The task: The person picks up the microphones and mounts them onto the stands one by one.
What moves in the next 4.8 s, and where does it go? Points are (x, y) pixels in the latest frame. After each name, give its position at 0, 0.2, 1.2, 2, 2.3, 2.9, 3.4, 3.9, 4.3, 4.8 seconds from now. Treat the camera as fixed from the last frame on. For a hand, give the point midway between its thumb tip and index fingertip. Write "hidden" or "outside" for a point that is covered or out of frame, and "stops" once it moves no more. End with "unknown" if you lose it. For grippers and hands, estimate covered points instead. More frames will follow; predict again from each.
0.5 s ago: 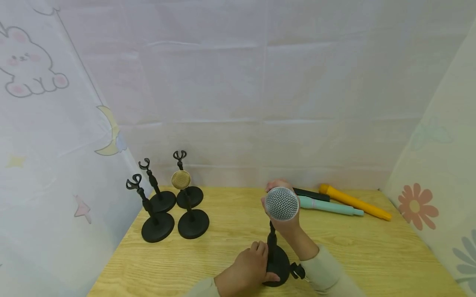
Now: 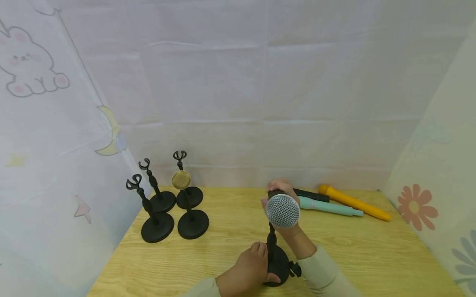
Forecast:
black microphone with large silver mesh head: (281, 209) (280, 208) (271, 219) (276, 214) (273, 212) (278, 217) (279, 214) stops
right hand: (272, 193) (272, 193) (275, 199) (268, 200) (263, 202) (262, 205) stops

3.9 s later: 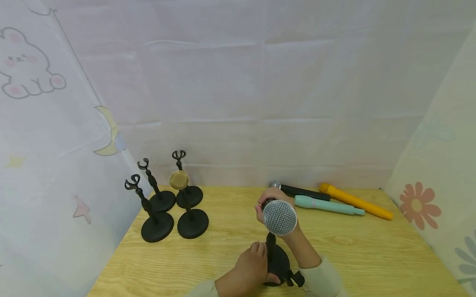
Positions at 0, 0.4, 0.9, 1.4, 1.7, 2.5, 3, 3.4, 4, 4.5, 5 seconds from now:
black microphone with large silver mesh head: (279, 216) (279, 217) (280, 215) (281, 216) (281, 216) (280, 216) (279, 216) (279, 217) (267, 206) (257, 192) (248, 177)
black microphone stand: (272, 252) (272, 252) (272, 251) (273, 251) (273, 253) (273, 253) (272, 253) (272, 253) (263, 243) (256, 230) (251, 217)
left hand: (277, 266) (277, 266) (278, 265) (278, 264) (279, 266) (277, 266) (276, 267) (276, 267) (267, 257) (260, 246) (254, 234)
right hand: (262, 206) (261, 207) (263, 208) (262, 209) (265, 211) (287, 225) (279, 258) (281, 271) (272, 260) (265, 247) (260, 235)

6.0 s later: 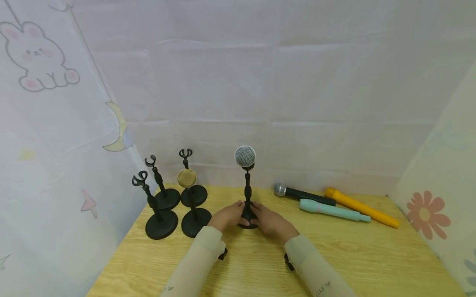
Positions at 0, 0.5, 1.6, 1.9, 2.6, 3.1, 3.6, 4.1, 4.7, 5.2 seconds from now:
black microphone with large silver mesh head: (245, 158) (248, 151) stops
black microphone stand: (248, 197) (250, 191) (251, 188) stops
mint green microphone: (333, 211) (333, 211) (333, 211) (333, 211) (333, 211) (335, 211) (334, 212) (334, 211) (334, 214) (326, 204)
black microphone stand: (190, 181) (190, 181) (190, 181) (190, 181) (190, 182) (190, 182) (190, 181) (196, 180) (203, 181) (208, 180)
left hand: (253, 213) (255, 208) (254, 203) (249, 207) (220, 201) (211, 197) (209, 199) (216, 201) (213, 198) (216, 196)
right hand: (255, 215) (257, 208) (259, 204) (266, 206) (288, 207) (314, 206) (325, 209) (328, 210) (332, 211) (327, 202)

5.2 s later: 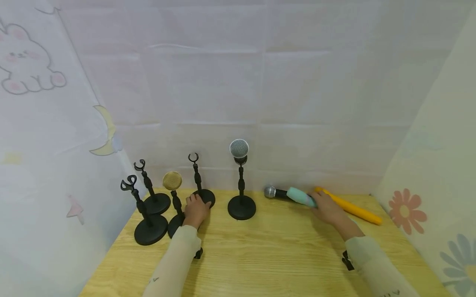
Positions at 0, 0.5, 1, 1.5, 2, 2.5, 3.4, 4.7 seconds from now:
mint green microphone: (314, 204) (309, 194) (312, 190) (314, 189) (312, 190) (312, 190) (308, 191) (302, 197)
black microphone stand: (199, 183) (203, 185) (206, 190) (210, 195) (213, 201) (220, 210) (238, 228) (260, 248)
left hand: (207, 199) (212, 203) (215, 206) (219, 212) (223, 219) (229, 229) (246, 247) (266, 268)
right hand: (315, 202) (312, 194) (315, 195) (315, 193) (311, 196) (310, 194) (306, 197) (296, 204)

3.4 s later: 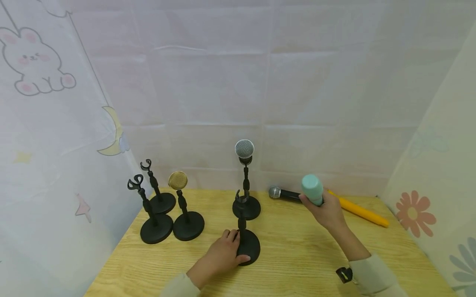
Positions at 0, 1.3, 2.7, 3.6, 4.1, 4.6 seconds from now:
mint green microphone: (314, 192) (307, 197) (287, 217) (282, 228) stops
black microphone stand: (242, 229) (265, 248) (274, 258) stops
left hand: (250, 247) (271, 268) (281, 278) stops
right hand: (311, 198) (301, 204) (276, 214) (271, 216) stops

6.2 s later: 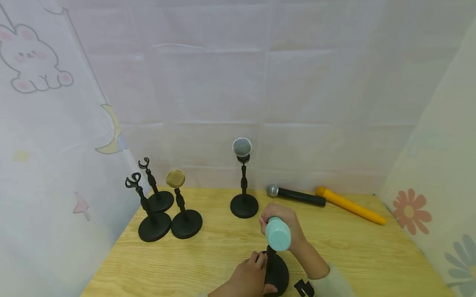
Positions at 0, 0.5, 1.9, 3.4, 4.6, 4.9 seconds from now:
mint green microphone: (277, 232) (277, 235) (278, 230) (255, 220) (222, 193) (218, 186)
black microphone stand: (271, 257) (271, 258) (271, 259) (253, 250) (226, 223) (223, 215)
left hand: (278, 277) (278, 276) (275, 277) (257, 268) (232, 240) (229, 233)
right hand: (266, 224) (265, 227) (289, 240) (260, 269) (234, 240) (231, 232)

